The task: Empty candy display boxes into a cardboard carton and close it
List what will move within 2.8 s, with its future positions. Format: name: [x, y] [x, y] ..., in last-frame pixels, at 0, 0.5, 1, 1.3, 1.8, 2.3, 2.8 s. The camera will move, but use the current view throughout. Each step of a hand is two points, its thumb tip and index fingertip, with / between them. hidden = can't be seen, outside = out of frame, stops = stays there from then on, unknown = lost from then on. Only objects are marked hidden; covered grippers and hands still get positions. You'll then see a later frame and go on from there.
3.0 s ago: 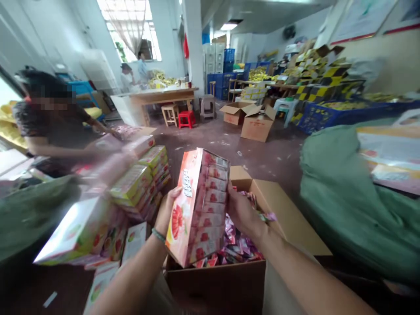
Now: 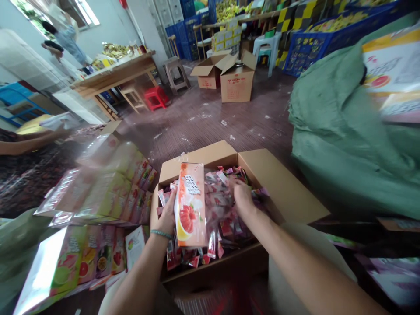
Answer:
pink grapefruit candy display box: [199, 204] [187, 189] [166, 193] [165, 217] [144, 209] [122, 212] [132, 196]
right hand: [227, 177]/[230, 183] [221, 176]/[222, 184] [203, 181]/[208, 187] [178, 184]/[186, 188] [145, 227]/[153, 225] unknown

